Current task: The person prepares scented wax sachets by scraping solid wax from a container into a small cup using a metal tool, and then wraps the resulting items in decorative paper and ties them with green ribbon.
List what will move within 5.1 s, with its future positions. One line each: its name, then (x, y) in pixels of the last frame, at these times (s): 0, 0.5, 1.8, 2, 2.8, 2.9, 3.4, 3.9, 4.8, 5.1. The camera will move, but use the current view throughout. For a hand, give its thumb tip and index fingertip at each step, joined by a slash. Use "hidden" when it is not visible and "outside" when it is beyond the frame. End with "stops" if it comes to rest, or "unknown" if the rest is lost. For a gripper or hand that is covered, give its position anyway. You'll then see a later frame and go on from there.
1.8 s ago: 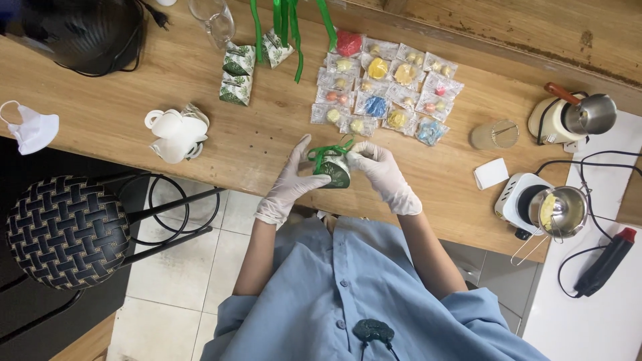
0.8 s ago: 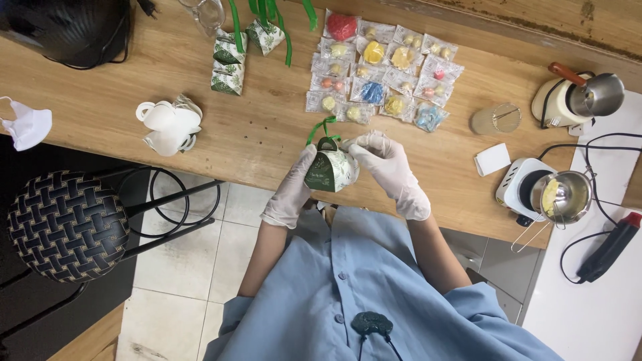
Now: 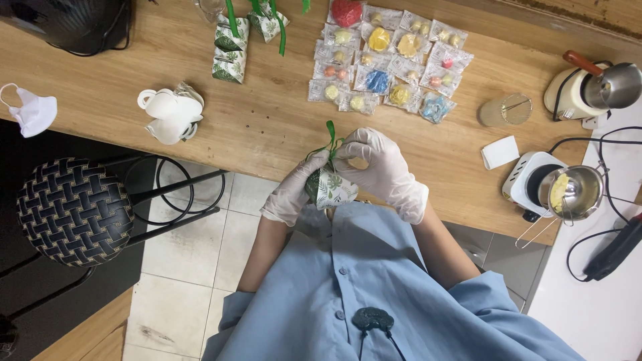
green ribbon: (331, 143) (349, 136) hidden hidden hidden hidden hidden hidden hidden hidden
leaf-print paper gift box: (330, 187) (315, 192) (300, 134) (302, 136) (370, 153) (361, 148) (361, 144) (360, 145) (363, 154) (372, 144)
left hand: (323, 154)/(333, 151) (300, 159)/(318, 156) (308, 149)/(281, 111) (321, 151)/(284, 108) (347, 168)/(338, 156) (355, 172)/(343, 158) (362, 157)/(347, 138) (361, 154)/(354, 139) (408, 194)/(406, 188) (373, 160)/(356, 143)
right hand: (337, 166)/(340, 157) (410, 108)/(412, 107) outside (329, 132)/(318, 100) (380, 149)/(377, 148) (378, 149)/(373, 149) (359, 143)/(371, 144) (361, 145)/(364, 136) (383, 154)/(380, 146) (386, 159)/(388, 151)

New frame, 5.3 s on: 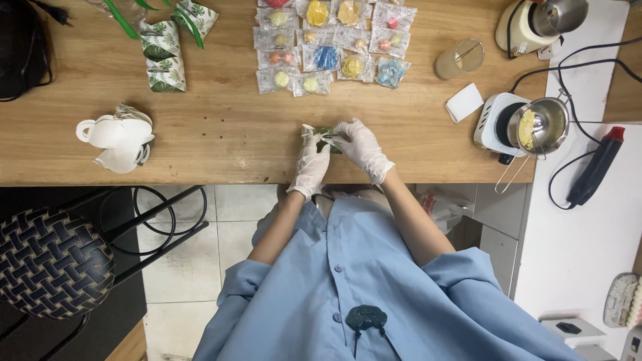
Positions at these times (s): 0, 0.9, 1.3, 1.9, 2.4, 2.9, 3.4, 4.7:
leaf-print paper gift box: (323, 139) (328, 141) (327, 138) (310, 158) (299, 159) (241, 150) (102, 132) (149, 139)
leaf-print paper gift box: (167, 76) (167, 76) (167, 76) (167, 76) (167, 76) (167, 76) (167, 76) (248, 101)
clear sachet with peach wax: hidden (325, 137) (323, 137) (321, 137) (319, 138) (349, 94) (354, 91) (372, 92)
left hand: (329, 146)/(320, 134) (326, 150)/(314, 115) (315, 124)/(320, 128) (324, 180)/(299, 153) (298, 180)/(267, 149) (239, 176)/(200, 165) (115, 155)/(67, 165) (264, 109)/(218, 90)
right hand: (333, 141)/(336, 133) (366, 141)/(363, 133) (329, 164)/(324, 131) (323, 167)/(318, 145) (312, 152)/(310, 131) (335, 112)/(349, 79) (336, 113)/(346, 89) (316, 134)/(318, 118)

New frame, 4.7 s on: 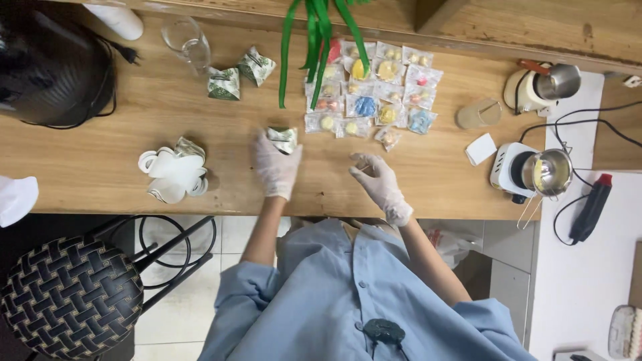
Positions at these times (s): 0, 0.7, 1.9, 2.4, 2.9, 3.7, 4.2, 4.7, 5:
leaf-print paper gift box: (282, 139) (336, 172) (334, 167) (336, 171) (337, 169) (341, 176) (337, 173) (330, 148) (329, 143)
clear sachet with orange wax: hidden hidden hidden hidden hidden (342, 172) (344, 173) (372, 152) (408, 142)
left hand: (300, 147)/(260, 129) (349, 182)/(330, 171) (385, 206)/(379, 202) (347, 181)/(340, 173) (347, 181)/(343, 173) (358, 193)/(346, 158) (351, 184)/(338, 161) (353, 184)/(333, 163) (345, 167)/(326, 155)
right hand: (351, 171)/(353, 157) (342, 178)/(344, 175) (351, 160)/(347, 154) (357, 180)/(359, 174) (358, 176)/(362, 170) (386, 170)/(378, 161) (357, 180)/(349, 161) (381, 163)/(385, 147) (417, 142)/(426, 138)

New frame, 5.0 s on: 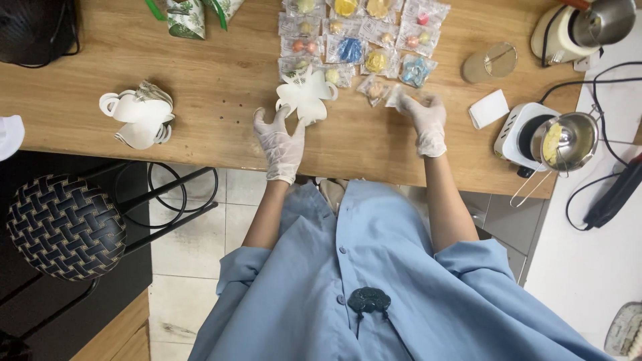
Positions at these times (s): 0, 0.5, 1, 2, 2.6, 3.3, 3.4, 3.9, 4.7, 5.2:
leaf-print paper gift box: (305, 95) (290, 99) (132, 139) (143, 129) stops
leaf-print paper gift box: (186, 20) (186, 20) (186, 20) (196, 26) (293, 136) (310, 141) (309, 141) (310, 140) (310, 155) (312, 145)
clear sachet with orange wax: (399, 100) (406, 111) (397, 118) stops
left hand: (306, 122)/(285, 106) (269, 130)/(264, 123) (151, 158)/(127, 159) (171, 48)/(136, 1) (270, 145)/(272, 122) (301, 152)/(294, 149) (299, 150)/(296, 149) (308, 155)/(297, 139) (360, 193)/(362, 197) (318, 157)/(311, 149)
right hand: (400, 99)/(414, 96) (384, 118)/(415, 96) (306, 131)/(307, 99) (290, 141)/(292, 121) (278, 152)/(279, 130) (302, 160)/(305, 154) (302, 158)/(306, 153) (307, 154)/(306, 146) (303, 145)/(301, 138) (317, 150)/(321, 146)

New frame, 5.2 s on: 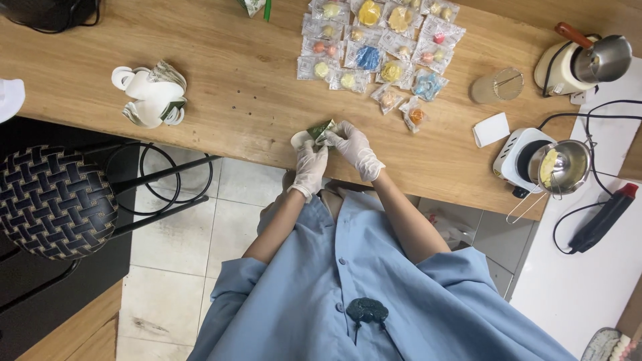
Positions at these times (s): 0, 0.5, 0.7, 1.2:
left hand: (326, 144)/(319, 136) (318, 148)/(318, 142) (317, 145)/(313, 134) (302, 148)/(303, 144)
right hand: (328, 135)/(332, 133) (325, 142)/(320, 132) (327, 139)/(335, 132) (354, 126)/(356, 112)

